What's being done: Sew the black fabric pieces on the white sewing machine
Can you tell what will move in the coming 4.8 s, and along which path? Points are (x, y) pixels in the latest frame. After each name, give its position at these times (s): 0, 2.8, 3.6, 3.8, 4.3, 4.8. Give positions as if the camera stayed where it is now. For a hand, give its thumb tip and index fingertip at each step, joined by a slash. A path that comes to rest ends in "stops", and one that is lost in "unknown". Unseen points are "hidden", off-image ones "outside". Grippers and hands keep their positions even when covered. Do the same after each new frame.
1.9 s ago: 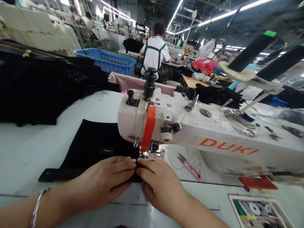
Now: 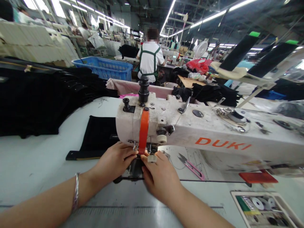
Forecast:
black fabric piece with zipper: hidden hidden (82, 205) outside outside outside
left hand: (135, 152)/(138, 155) outside/(6, 118) (94, 185)/(99, 185) (75, 212)/(91, 189) outside/(63, 226) outside/(58, 216)

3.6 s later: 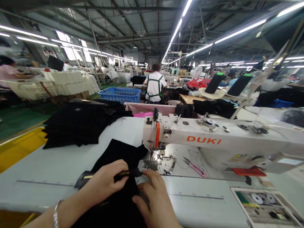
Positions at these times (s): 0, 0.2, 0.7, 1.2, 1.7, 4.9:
black fabric piece with zipper: (119, 187) (120, 197) (124, 200) (123, 197) (123, 197) (94, 209)
left hand: (125, 175)/(128, 176) (123, 179)/(127, 172) (118, 184)/(119, 183) (115, 184)/(115, 180) (112, 184)/(113, 177) (109, 180)/(109, 185)
right hand: (137, 198)/(136, 188) (141, 192)/(137, 188) (142, 193)/(142, 194) (137, 198)/(139, 194) (141, 191)/(141, 186) outside

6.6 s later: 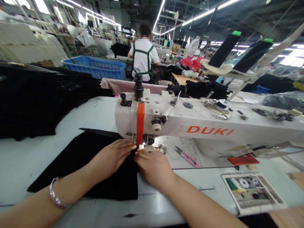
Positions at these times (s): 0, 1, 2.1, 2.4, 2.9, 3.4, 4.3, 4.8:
black fabric piece with zipper: (88, 160) (93, 163) (92, 165) (93, 164) (96, 153) (97, 152) (99, 129) (100, 125)
right hand: (138, 161)/(135, 165) (138, 202)/(130, 197) (132, 207)/(130, 210) (132, 208)/(130, 213) (135, 192)/(130, 192) (139, 191)/(134, 195) (141, 163)/(137, 158) (142, 159)/(138, 159)

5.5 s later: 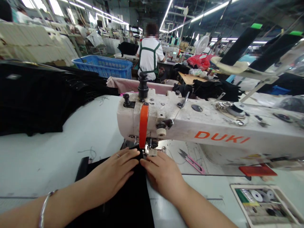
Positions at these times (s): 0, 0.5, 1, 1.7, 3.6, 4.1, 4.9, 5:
black fabric piece with zipper: (119, 199) (107, 194) (102, 188) (99, 199) (106, 173) (111, 154) (112, 130) (112, 129)
left hand: (130, 167)/(140, 163) (124, 167)/(137, 159) outside/(111, 209) outside unknown
right hand: (148, 164)/(141, 162) (143, 165)/(139, 161) outside outside (135, 221)/(131, 227) (138, 195)/(133, 191) (144, 163)/(140, 155) (144, 161)/(141, 153)

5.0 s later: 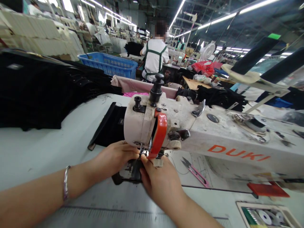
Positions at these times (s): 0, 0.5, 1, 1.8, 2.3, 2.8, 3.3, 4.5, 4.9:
black fabric piece with zipper: (113, 130) (112, 126) (101, 200) (88, 197) (89, 192) (92, 184) (94, 180) (106, 133) (101, 142)
left hand: (134, 154)/(140, 158) (134, 149)/(140, 152) (123, 170)/(139, 167) (117, 175)/(136, 175) (124, 178)/(141, 176) (128, 213)/(142, 191) (128, 211)/(140, 198) (130, 160)/(135, 161) (136, 159)/(140, 161)
right hand: (145, 168)/(141, 159) (145, 167)/(141, 163) (157, 163)/(151, 164) (146, 189)/(136, 186) (140, 196)/(140, 199) (151, 210)/(153, 221) (148, 188)/(137, 189) (149, 162)/(152, 169) (149, 167)/(142, 167)

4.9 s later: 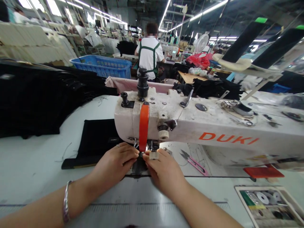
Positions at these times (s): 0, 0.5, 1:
left hand: (135, 155)/(139, 157) (135, 150)/(139, 153) (135, 149)/(139, 152)

